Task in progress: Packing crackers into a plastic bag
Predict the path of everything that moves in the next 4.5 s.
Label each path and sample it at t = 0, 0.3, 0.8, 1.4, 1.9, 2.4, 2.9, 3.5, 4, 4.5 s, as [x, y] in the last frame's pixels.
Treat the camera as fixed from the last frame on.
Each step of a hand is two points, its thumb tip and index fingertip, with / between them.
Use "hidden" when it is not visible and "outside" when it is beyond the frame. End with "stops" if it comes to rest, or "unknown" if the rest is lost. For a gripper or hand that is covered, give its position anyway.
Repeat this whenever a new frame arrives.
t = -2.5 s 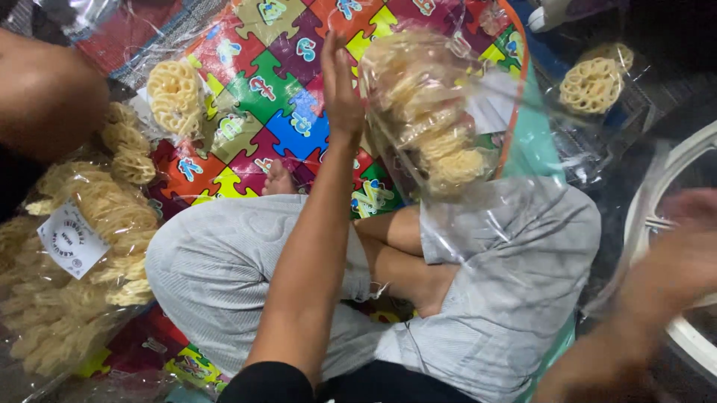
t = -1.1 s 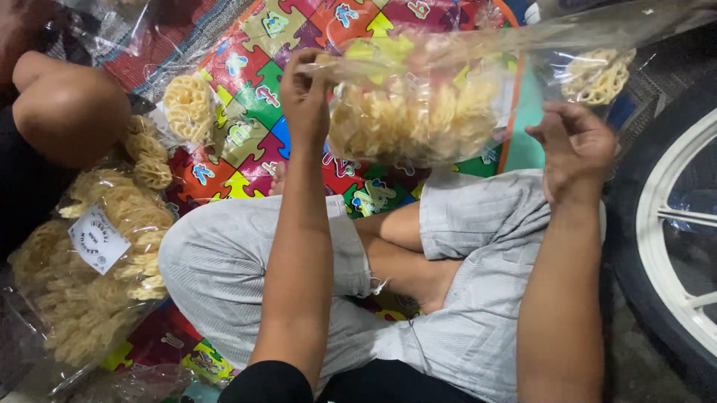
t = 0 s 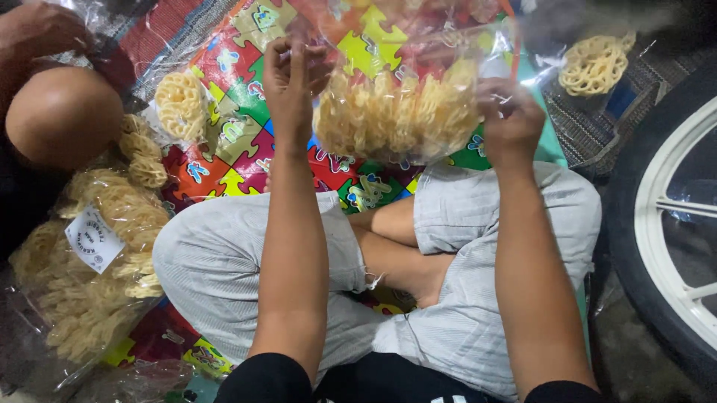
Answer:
clear plastic bag of crackers: [401, 101] [413, 95] [418, 101] [385, 104] [396, 99] [407, 100] [408, 60] [418, 83] [417, 85] [423, 85]
left hand: [297, 44]/[301, 50] [300, 47]/[303, 43] [330, 66]/[317, 33] [312, 68]/[312, 82] [353, 108]/[335, 64] [351, 111]/[337, 79] [375, 100]/[368, 102] [327, 84]/[312, 69] [271, 74]/[276, 65] [309, 79]/[339, 86]
right hand: [486, 87]/[486, 89] [544, 78]/[540, 82] [527, 107]/[539, 97] [456, 76]/[460, 70] [452, 89]/[458, 74] [484, 65]/[493, 45] [456, 74]/[482, 82] [454, 102]/[470, 83] [459, 112]/[474, 86] [472, 94]/[480, 73]

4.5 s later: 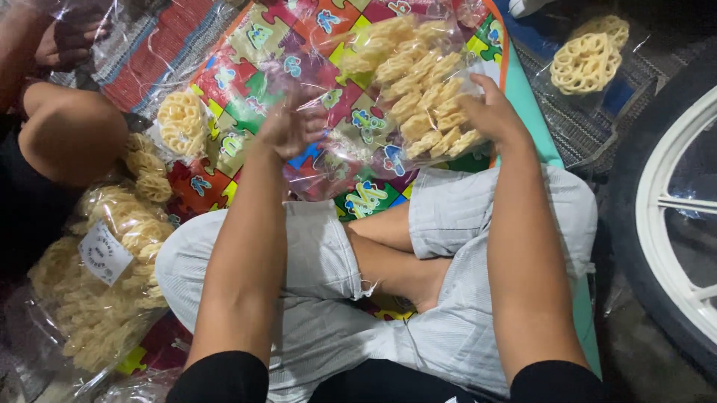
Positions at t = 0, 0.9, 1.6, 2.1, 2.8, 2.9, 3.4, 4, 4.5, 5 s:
clear plastic bag of crackers: [412, 92] [395, 104] [384, 108] [381, 109] [382, 110] [383, 110] [382, 109] [387, 116] [393, 109] [392, 119]
left hand: [300, 92]/[330, 96] [382, 174]/[400, 144] [375, 170]/[395, 153] [377, 155]/[377, 145] [395, 134]/[387, 159] [378, 131]/[383, 150] [352, 144]/[359, 122] [376, 147]/[378, 121] [375, 142]/[383, 118] [384, 141]/[391, 123]
right hand: [462, 98]/[470, 77] [446, 82]/[442, 94] [440, 83]/[433, 95] [436, 92]/[438, 96] [425, 92]/[435, 97] [421, 94]/[432, 98] [437, 75]/[434, 83] [416, 107]/[432, 97] [436, 73]/[425, 91] [417, 112]/[434, 96]

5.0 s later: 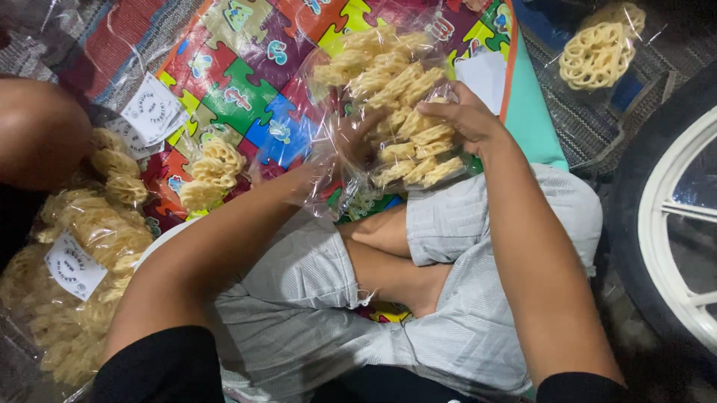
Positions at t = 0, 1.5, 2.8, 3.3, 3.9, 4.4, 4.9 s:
clear plastic bag of crackers: [390, 110] [394, 112] [391, 108] [393, 113] [392, 110] [391, 103] [348, 56]
left hand: [380, 131]/[388, 112] [388, 116]/[389, 94] [332, 107]/[342, 85] [355, 95]/[368, 84] [360, 84]/[367, 71] [346, 67]/[343, 113] [333, 76]/[306, 49]
right hand: [420, 105]/[437, 85] [425, 79]/[430, 66] [408, 85]/[411, 61] [416, 56]/[419, 42] [410, 39]/[407, 33] [437, 8]/[443, 2] [419, 128]/[434, 122]

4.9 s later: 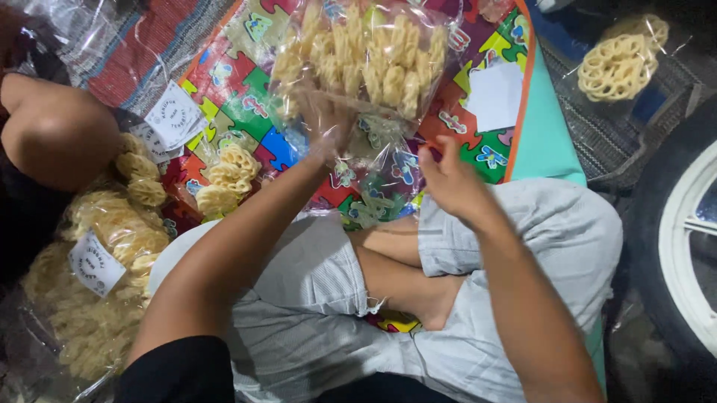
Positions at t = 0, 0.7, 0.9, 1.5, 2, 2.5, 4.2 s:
clear plastic bag of crackers: [361, 73] [368, 91] [373, 91] [377, 88] [381, 78] [384, 71] [389, 60]
left hand: [346, 93]/[320, 66] [311, 147]/[326, 120] [338, 167]/[347, 136] [416, 226]/[421, 204] [333, 136]/[332, 156] [373, 170]/[371, 168] [330, 128]/[334, 133]
right hand: [427, 145]/[443, 138] [371, 241]/[370, 232] [427, 198]/[426, 182] [360, 106]/[327, 105] [350, 110]/[334, 96] [362, 97]/[333, 82] [350, 92]/[328, 73]

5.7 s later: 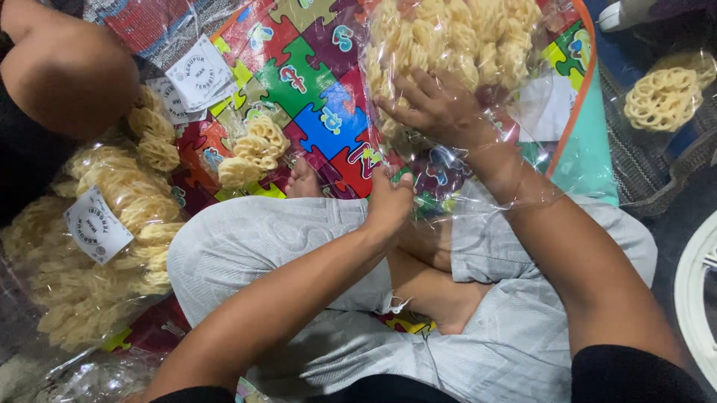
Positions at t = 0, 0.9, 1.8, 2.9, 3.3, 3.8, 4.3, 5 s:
clear plastic bag of crackers: [454, 65] [453, 63] [421, 65] [430, 74] [425, 73] [425, 73] [422, 73] [420, 76]
left hand: [408, 177]/[398, 172] [392, 155]/[393, 154] [342, 64]/[305, 59] [338, 71]/[328, 91] [336, 72]/[328, 84] [337, 71]/[330, 94] [338, 79]/[326, 96] [327, 73]/[315, 81]
right hand: [402, 97]/[382, 98] [390, 130]/[399, 108] [407, 108]/[414, 93] [402, 128]/[415, 101] [402, 124]/[411, 107] [398, 122]/[411, 105] [390, 123]/[409, 91] [392, 112]/[417, 79]

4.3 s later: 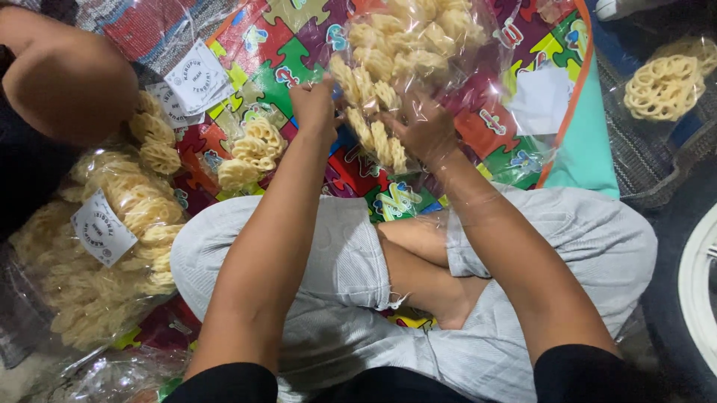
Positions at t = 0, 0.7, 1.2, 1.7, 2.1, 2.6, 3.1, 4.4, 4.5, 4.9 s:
clear plastic bag of crackers: [409, 65] [408, 68] [416, 61] [412, 58] [405, 54] [396, 59] [386, 63] [371, 62] [390, 62] [420, 65]
left hand: [326, 74]/[314, 92] [315, 69]/[304, 77] [291, 87]/[285, 76] [331, 91]/[331, 95] [345, 110]/[342, 129] [399, 187]/[388, 178] [408, 192]/[396, 181] [308, 88]/[325, 103] [318, 85]/[329, 100] [369, 137]/[354, 133]
right hand: [379, 116]/[397, 84] [381, 105]/[403, 71] [384, 101]/[403, 66] [404, 168]/[407, 128] [381, 144]/[388, 116] [365, 134]/[379, 121] [352, 131]/[365, 123] [346, 143]/[353, 114] [353, 145]/[361, 117] [342, 123]/[367, 121]

